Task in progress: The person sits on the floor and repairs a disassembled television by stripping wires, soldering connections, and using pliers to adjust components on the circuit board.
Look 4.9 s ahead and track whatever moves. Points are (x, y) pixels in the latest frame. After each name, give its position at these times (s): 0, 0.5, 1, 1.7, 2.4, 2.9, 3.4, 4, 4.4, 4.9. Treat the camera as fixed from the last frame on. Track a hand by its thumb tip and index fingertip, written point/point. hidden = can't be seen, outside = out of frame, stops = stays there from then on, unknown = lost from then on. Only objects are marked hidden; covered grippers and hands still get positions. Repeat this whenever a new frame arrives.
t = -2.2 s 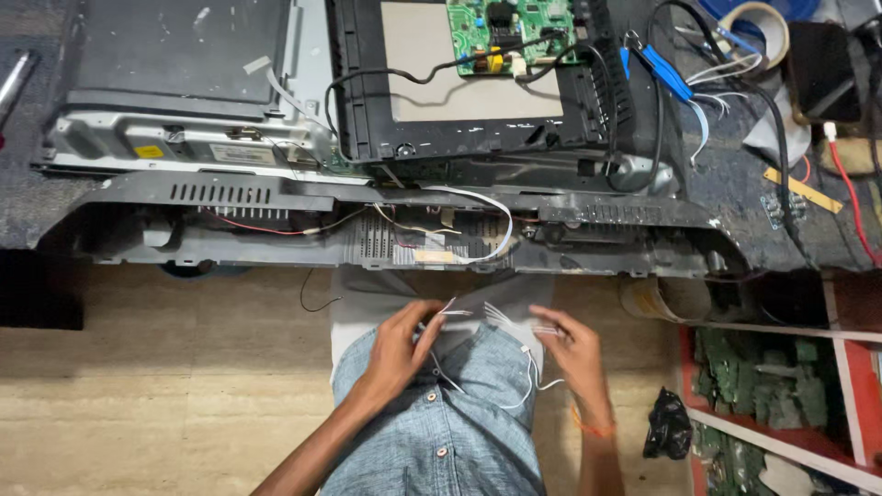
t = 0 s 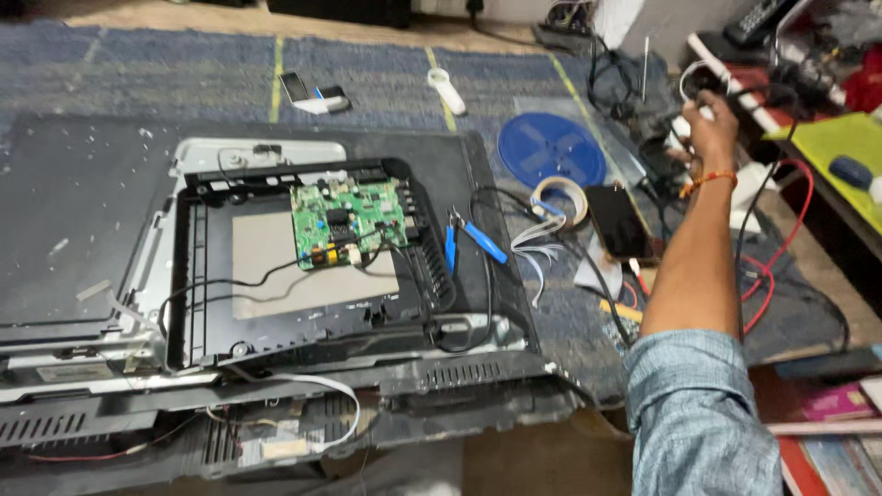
grey soldering iron: hidden hidden hidden (394, 415) (330, 373) (341, 384) (376, 449) (405, 493) outside outside
thin cream wire pair: (241, 427) (241, 427) (241, 427) (275, 401) (254, 430) (255, 433) (269, 444) (268, 441) (284, 439) (288, 436)

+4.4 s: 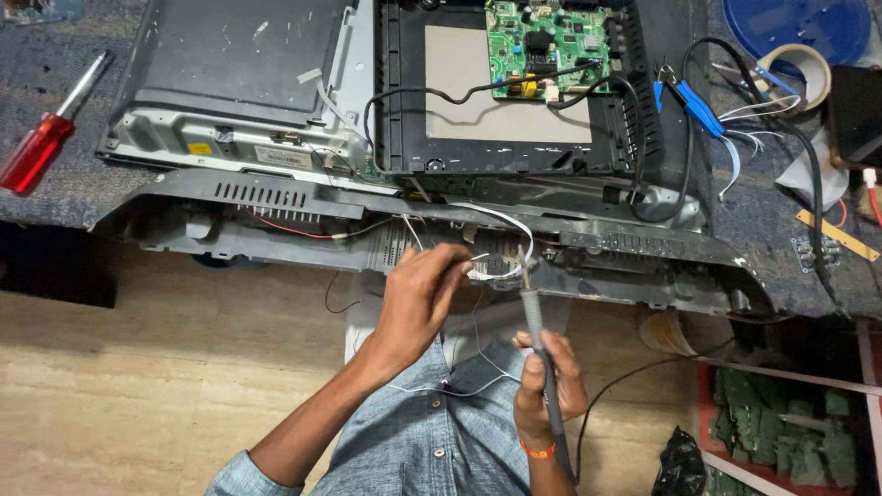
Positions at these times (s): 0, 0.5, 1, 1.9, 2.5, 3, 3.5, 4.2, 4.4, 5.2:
grey soldering iron: (539, 344) (514, 337) (511, 331) (537, 294) (481, 248) (502, 224) (525, 289) (500, 323) (499, 322) (529, 286)
thin cream wire pair: (458, 259) (465, 257) (460, 260) (442, 265) (439, 262) (451, 250) (458, 244) (456, 250) stops
left hand: (467, 269)/(466, 259) (465, 266)/(467, 253) (475, 273)/(467, 265) (465, 283)/(453, 277) (451, 271)/(435, 271) (463, 249)/(450, 249) (467, 249)/(461, 245) (466, 252)/(464, 247) (466, 250)/(467, 243) (463, 254)/(463, 251)
right hand: (533, 354)/(547, 331) (507, 344)/(522, 320) (506, 341)/(520, 316) (501, 312)/(517, 302) (454, 264)/(467, 265) (466, 245)/(476, 247) (507, 306)/(532, 287) (486, 323)/(504, 309) (484, 324)/(502, 310) (506, 297)/(513, 287)

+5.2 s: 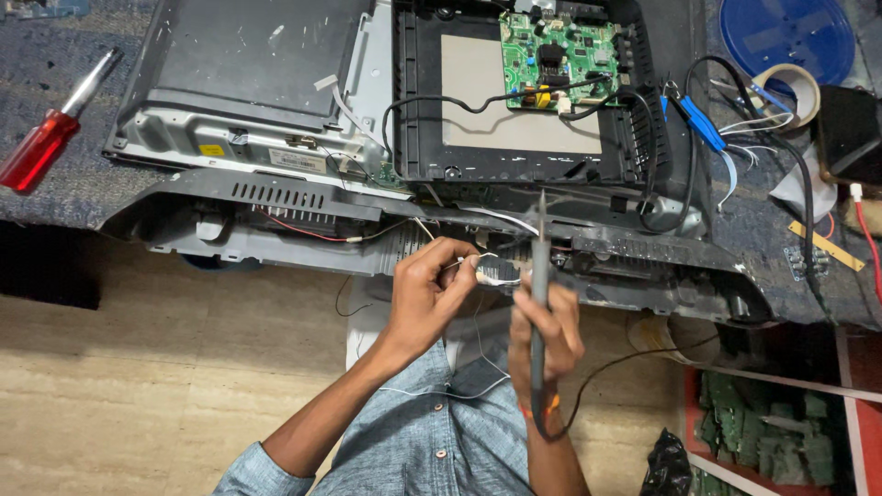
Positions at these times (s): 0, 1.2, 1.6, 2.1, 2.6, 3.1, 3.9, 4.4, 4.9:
grey soldering iron: (539, 292) (680, 233) (629, 311) (581, 310) (561, 299) (564, 283) (529, 332) stops
thin cream wire pair: (469, 259) (433, 240) (464, 227) (456, 237) (455, 258) (459, 246) (470, 252) stops
left hand: (474, 260)/(474, 256) (457, 246)/(453, 246) (464, 226)/(468, 230) (453, 226)/(461, 230) (472, 252)/(460, 248) (477, 259)/(476, 256) stops
right hand: (516, 302)/(524, 293) (636, 205)/(642, 213) (612, 299)/(627, 313) (544, 311)/(563, 307) (506, 293)/(541, 303) (536, 305)/(547, 276) (514, 328)/(532, 298) (513, 330)/(528, 301) (514, 337)/(528, 308)

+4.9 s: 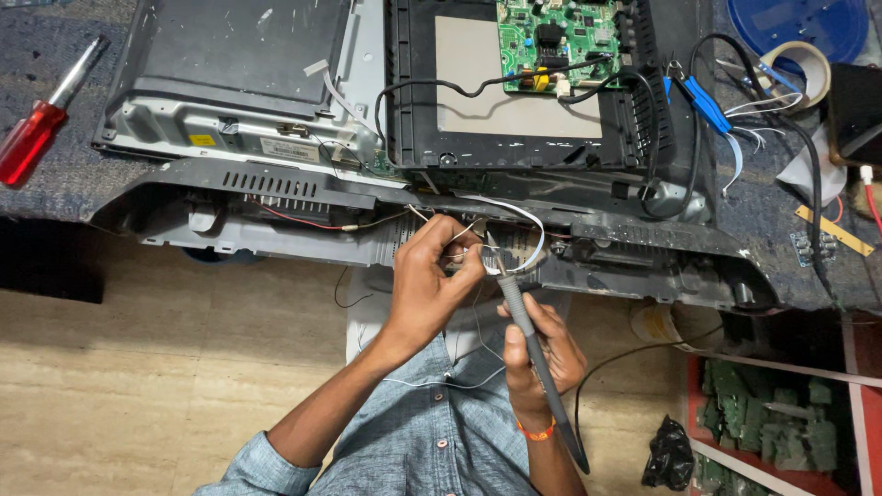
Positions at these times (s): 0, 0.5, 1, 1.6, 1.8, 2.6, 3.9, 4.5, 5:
grey soldering iron: (525, 327) (564, 309) (523, 260) (529, 231) (560, 253) (517, 320) (524, 234) (688, 332) (544, 289)
thin cream wire pair: (466, 240) (464, 243) (463, 244) (472, 229) (469, 227) (465, 230) (474, 230) (448, 219) (444, 229)
left hand: (477, 250)/(469, 248) (478, 259)/(468, 255) (475, 264)/(462, 260) (482, 240)/(471, 242) (479, 239)/(471, 245) (482, 241)/(472, 247) (476, 247)/(464, 248) (465, 220)/(470, 225) (425, 197)/(457, 199)
right hand: (513, 326)/(527, 297) (536, 306)/(549, 284) (483, 256)/(500, 256) (500, 236)/(516, 234) (534, 262)/(543, 244) (503, 313)/(521, 294) (517, 236)/(536, 236) (665, 314)/(680, 314) (490, 282)/(531, 294)

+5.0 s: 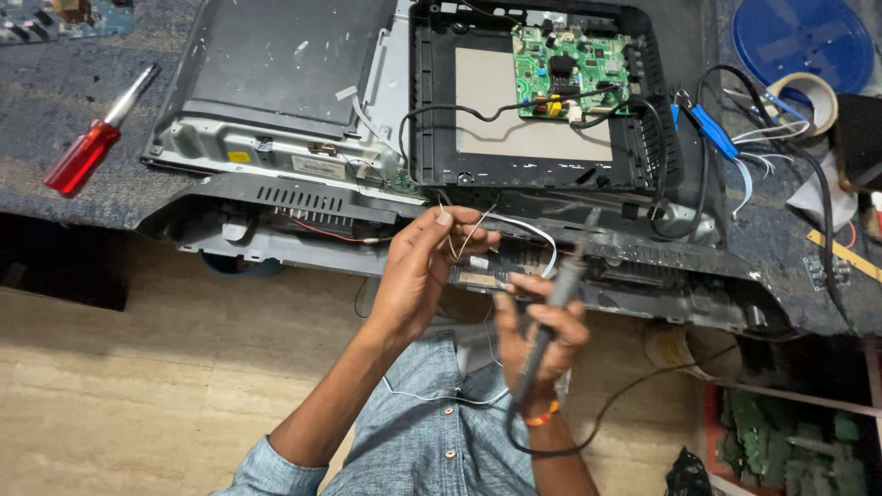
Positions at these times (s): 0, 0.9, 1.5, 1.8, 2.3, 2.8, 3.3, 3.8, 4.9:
grey soldering iron: (555, 306) (527, 267) (543, 264) (529, 269) (536, 293) (554, 294) (538, 361) (512, 344) (541, 321)
thin cream wire pair: (460, 245) (432, 231) stops
thin red and black wire pair: hidden (465, 259) (464, 253) (481, 263) (452, 253) (486, 277) (492, 261) (486, 261) (484, 261)
left hand: (443, 214)/(473, 217) (459, 268)/(454, 243) (442, 248)/(446, 243) (479, 272)/(477, 251) (441, 245)/(439, 242) (479, 279)/(477, 270) (478, 264)/(475, 257) stops
right hand: (503, 298)/(542, 310) (477, 268)/(515, 269) (492, 266)/(532, 267) (482, 270)/(517, 272) (493, 284)/(527, 292) (511, 287)/(547, 295) (525, 360)/(546, 335) (497, 335)/(516, 316) (510, 326)/(522, 305)

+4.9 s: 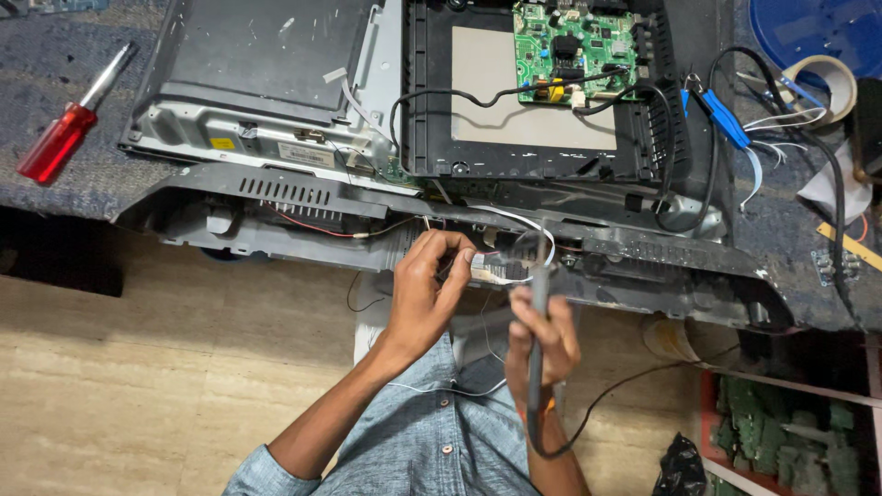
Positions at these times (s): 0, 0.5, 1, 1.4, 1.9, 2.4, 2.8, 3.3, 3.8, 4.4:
grey soldering iron: (537, 317) (521, 259) (513, 241) (717, 245) (688, 342) (561, 292) (506, 269) (551, 266) (545, 343) (519, 334)
thin red and black wire pair: (480, 254) (477, 249) (486, 242) (460, 233) (463, 248) (479, 255) (461, 254) (485, 266) (489, 255) (488, 254)
left hand: (468, 253)/(466, 251) (468, 251)/(465, 244) (480, 246)/(472, 243) (465, 237)/(456, 235) (465, 258)/(458, 223) (464, 262)/(460, 246) (462, 265)/(455, 218) (480, 274)/(481, 262) (485, 265)/(484, 255) (486, 265)/(484, 255)
right hand: (506, 321)/(519, 300) (487, 256)/(504, 263) (492, 241)/(506, 246) (670, 221)/(674, 239) (660, 321)/(680, 320) (507, 293)/(532, 293) (457, 269)/(483, 269) (492, 264)/(530, 269) (528, 341)/(557, 327) (504, 331)/(525, 323)

